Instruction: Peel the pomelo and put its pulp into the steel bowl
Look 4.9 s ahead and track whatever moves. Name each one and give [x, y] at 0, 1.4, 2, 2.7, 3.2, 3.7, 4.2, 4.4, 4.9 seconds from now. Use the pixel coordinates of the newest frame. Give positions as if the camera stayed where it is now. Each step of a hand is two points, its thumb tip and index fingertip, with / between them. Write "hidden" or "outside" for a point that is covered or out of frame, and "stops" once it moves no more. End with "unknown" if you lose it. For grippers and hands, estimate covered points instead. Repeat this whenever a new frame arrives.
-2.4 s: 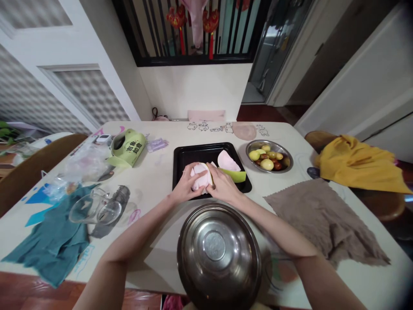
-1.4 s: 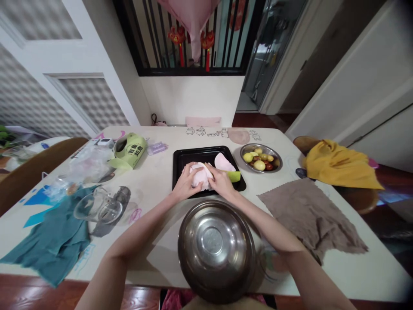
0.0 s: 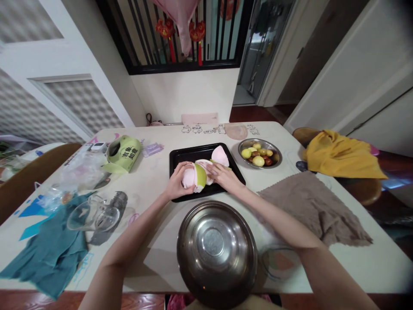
two-pointed pomelo peel piece: [206, 168] [203, 159] [203, 161] [200, 159] stops
left hand: [195, 186]/[194, 168] [204, 188]/[205, 175] [203, 189]/[205, 177] [206, 190]/[204, 170] [203, 189]/[204, 173] [207, 186]/[202, 168] [207, 188]/[204, 169] stops
right hand: [210, 177]/[203, 172] [209, 185]/[198, 163] [213, 177]/[200, 166] [208, 176]/[198, 165] [212, 173]/[201, 164] [210, 178]/[198, 166] [210, 172]/[201, 168] [209, 170]/[202, 167] [210, 174]/[199, 166]

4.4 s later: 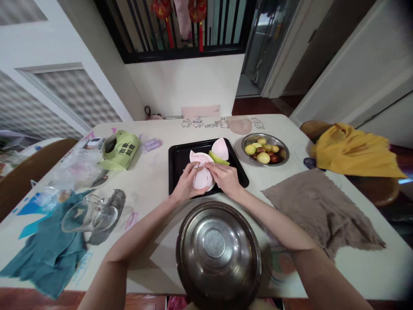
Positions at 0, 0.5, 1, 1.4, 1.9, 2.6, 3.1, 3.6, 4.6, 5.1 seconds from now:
left hand: [207, 187]/[204, 168] [207, 190]/[206, 170] [209, 190]/[206, 170] [210, 192]/[209, 174] [209, 191]/[209, 174] [210, 191]/[211, 175] [215, 191]/[204, 166] [209, 185]/[205, 168] [206, 187]/[204, 173] [207, 186]/[204, 167]
right hand: [210, 168]/[203, 165] [212, 172]/[199, 164] [212, 180]/[198, 165] [213, 179]/[199, 172] [213, 174]/[202, 169] [215, 170]/[208, 167] [210, 172]/[200, 168] [210, 170]/[198, 165] [214, 179]/[204, 176] [208, 176]/[199, 168]

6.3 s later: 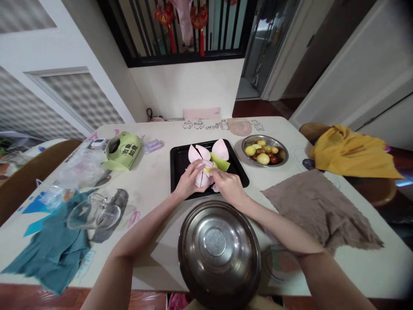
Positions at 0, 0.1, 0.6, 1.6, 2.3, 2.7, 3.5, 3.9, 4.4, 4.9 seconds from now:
left hand: [207, 185]/[206, 166] [207, 185]/[206, 166] [210, 187]/[210, 169] [213, 191]/[206, 165] [212, 190]/[209, 170] [212, 190]/[210, 169] stops
right hand: [216, 177]/[210, 173] [211, 176]/[208, 168] [211, 173]/[209, 171] [214, 175]/[205, 171] [212, 183]/[209, 163] stops

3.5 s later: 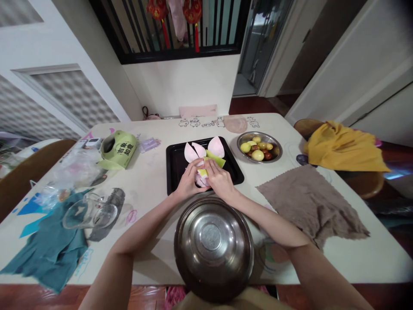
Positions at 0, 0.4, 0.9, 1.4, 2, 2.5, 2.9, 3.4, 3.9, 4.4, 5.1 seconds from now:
green pomelo peel piece: [203, 172] [205, 175] [206, 177] [205, 177] [205, 177] [205, 172] [206, 175] [207, 176] [211, 169] [207, 174] [214, 180]
left hand: [210, 185]/[206, 166] [210, 187]/[206, 167] [210, 186]/[206, 167] [211, 187]/[207, 167] [211, 186]/[207, 166] [211, 187]/[207, 166] [210, 186]/[207, 168] [211, 187]/[209, 167] [209, 187]/[208, 167] [206, 178]/[200, 155] [213, 179]/[213, 160]
right hand: [209, 175]/[205, 161] [213, 176]/[205, 162] [212, 178]/[203, 160] [212, 179]/[204, 159] [212, 177]/[204, 159] [213, 169]/[206, 159] [211, 179]/[205, 160] [217, 176]/[207, 159] [218, 171]/[209, 158] [210, 179]/[199, 160] [216, 171]/[209, 157]

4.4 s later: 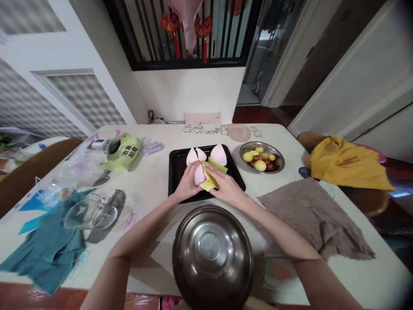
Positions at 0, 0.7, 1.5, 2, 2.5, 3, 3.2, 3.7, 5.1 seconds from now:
green pomelo peel piece: [209, 182] [216, 188] [218, 189] [221, 193] stops
left hand: [207, 185]/[203, 162] [214, 187]/[216, 167] [214, 189]/[212, 170] [211, 190]/[214, 176] [209, 190]/[213, 178] [212, 190]/[210, 174] stops
right hand: [211, 186]/[201, 167] [217, 179]/[211, 164] [216, 178]/[207, 167] [217, 181]/[204, 166] [216, 175]/[206, 167] [216, 180]/[206, 169] [218, 178]/[206, 168] [219, 173]/[209, 168] unknown

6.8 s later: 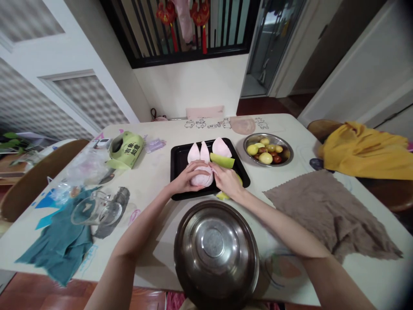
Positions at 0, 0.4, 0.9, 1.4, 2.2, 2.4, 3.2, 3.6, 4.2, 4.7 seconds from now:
left hand: [205, 187]/[210, 174] [209, 180]/[194, 158] [210, 183]/[201, 161] [207, 186]/[204, 162] [206, 186]/[204, 161] [208, 182]/[199, 158] [208, 187]/[203, 163] [202, 188]/[201, 163] [202, 190]/[202, 164] [203, 191]/[204, 166]
right hand: [216, 173]/[207, 164] [209, 172]/[195, 163] [210, 173]/[195, 164] [208, 169]/[198, 166] [213, 167]/[202, 163] [214, 171]/[202, 164] [215, 170]/[207, 166] [215, 167]/[208, 163] [218, 157]/[214, 153] [221, 157]/[222, 151]

